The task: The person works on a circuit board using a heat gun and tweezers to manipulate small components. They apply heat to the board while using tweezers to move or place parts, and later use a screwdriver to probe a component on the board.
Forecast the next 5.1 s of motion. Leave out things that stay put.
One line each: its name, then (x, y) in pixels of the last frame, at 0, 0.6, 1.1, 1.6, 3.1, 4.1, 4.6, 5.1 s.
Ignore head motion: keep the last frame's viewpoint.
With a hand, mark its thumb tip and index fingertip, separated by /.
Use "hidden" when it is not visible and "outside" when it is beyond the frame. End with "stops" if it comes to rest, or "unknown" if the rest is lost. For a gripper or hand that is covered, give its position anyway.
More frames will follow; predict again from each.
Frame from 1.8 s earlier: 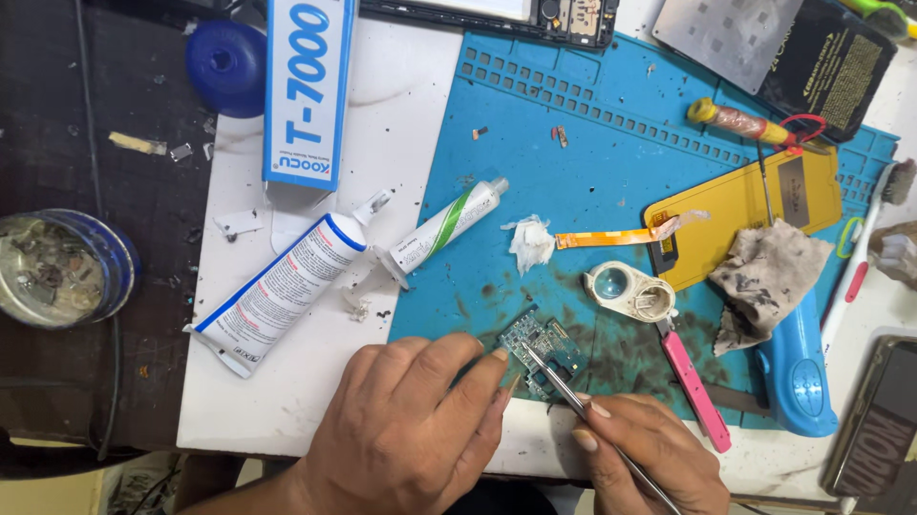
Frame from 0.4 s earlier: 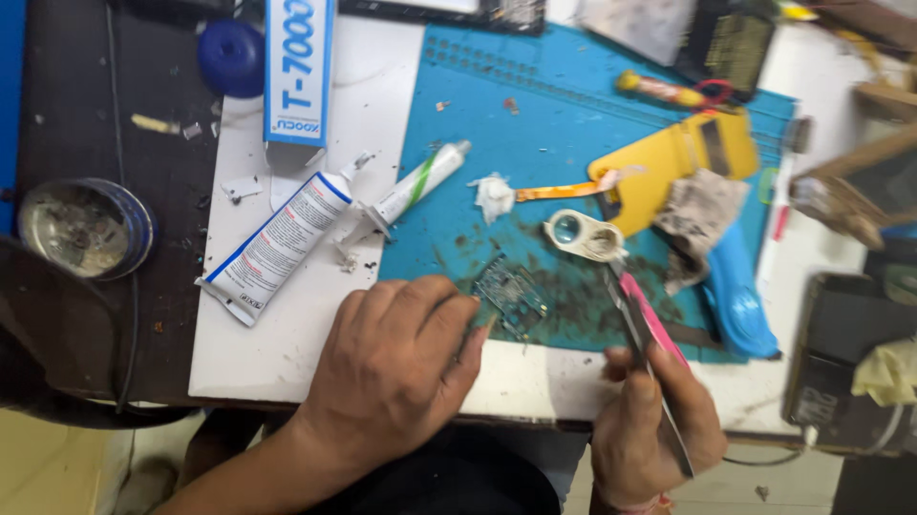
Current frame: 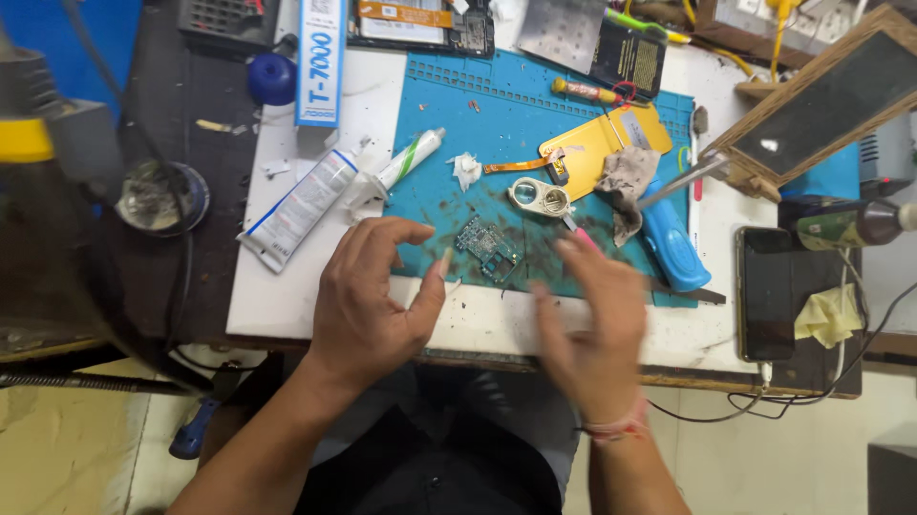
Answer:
small green circuit board: (484, 248) (439, 250) (438, 245) (440, 254) (458, 307) (461, 315) stops
green-handled soldering iron: hidden outside outside outside (474, 288) (488, 311) stops
left hand: (440, 267)/(424, 232) (482, 308)/(432, 246) (462, 305)/(428, 250) (443, 318)/(406, 278) (431, 306)/(408, 257) (432, 310)/(414, 268) stops
right hand: (540, 282)/(573, 235) (584, 359)/(606, 335) outside outside/(900, 147) (513, 371)/(525, 345) (521, 395)/(529, 367) stops

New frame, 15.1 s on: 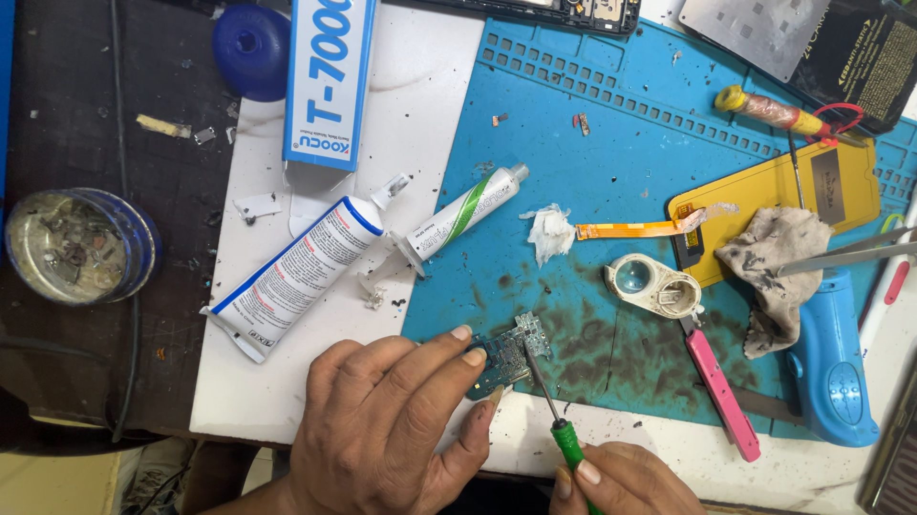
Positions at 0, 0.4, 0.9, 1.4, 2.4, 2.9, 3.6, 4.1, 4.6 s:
small green circuit board: (507, 353) (507, 354) (508, 353) (508, 356) (512, 357) (541, 401) (558, 387) (539, 341) (538, 338)
green-handled soldering iron: (567, 442) (568, 442) (571, 444) (566, 441) (655, 449) outside (627, 487) (618, 471) (601, 472)
left hand: (488, 407)/(473, 354) (487, 407)/(472, 354) (488, 407)/(473, 353) (487, 406)/(474, 355) (474, 400)/(474, 346) (555, 432)/(508, 366) (536, 440)/(530, 347) (523, 408)/(511, 315) (521, 412)/(516, 337)
right hand: (564, 463)/(585, 459) (565, 463)/(586, 459) (568, 466)/(588, 460) (562, 463)/(586, 460) (661, 484)/(686, 464) outside (624, 500)/(657, 495) (620, 486)/(649, 475) (593, 494)/(605, 477)

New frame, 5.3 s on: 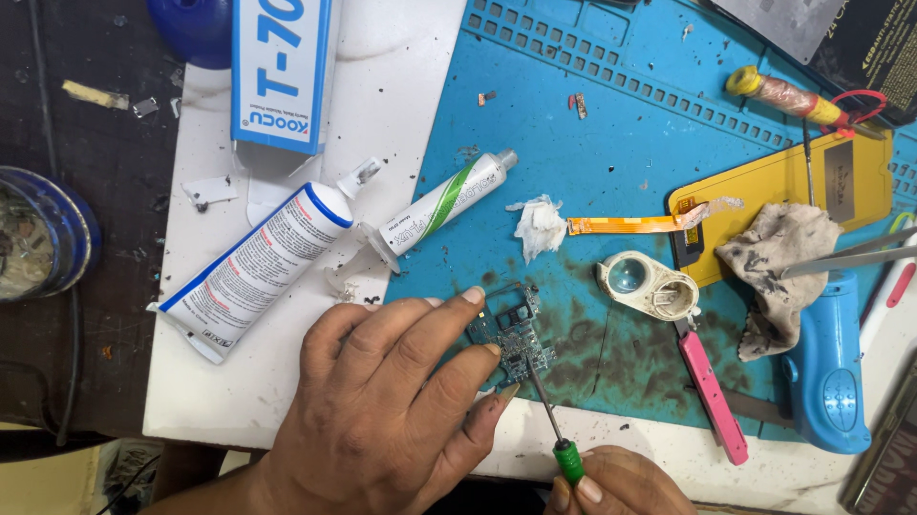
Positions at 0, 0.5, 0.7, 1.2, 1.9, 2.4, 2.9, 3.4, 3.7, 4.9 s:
right hand: (576, 478)/(579, 462) (592, 474)/(585, 467) (587, 475)/(583, 465) (578, 478)/(579, 460) (566, 481)/(579, 463) (569, 483)/(590, 466) (568, 483)/(592, 468) (564, 470)/(590, 470) (561, 466)/(585, 469) (559, 463)/(588, 468)

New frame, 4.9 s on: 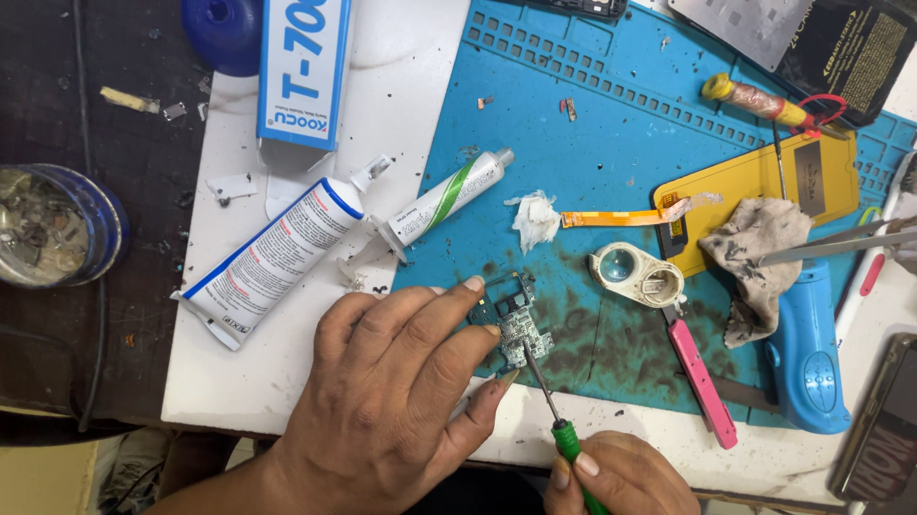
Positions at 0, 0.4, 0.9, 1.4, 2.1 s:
green-handled soldering iron: (567, 442) (582, 452) (644, 469) (629, 482) (612, 460)
left hand: (500, 393)/(486, 333) (500, 398)/(484, 334) (498, 398)/(485, 328) (496, 406)/(484, 338) (475, 394)/(470, 325)
right hand: (563, 451)/(590, 453) (576, 457)/(607, 460) (640, 490)/(674, 484) (612, 499)/(619, 498) (622, 490)/(648, 473)

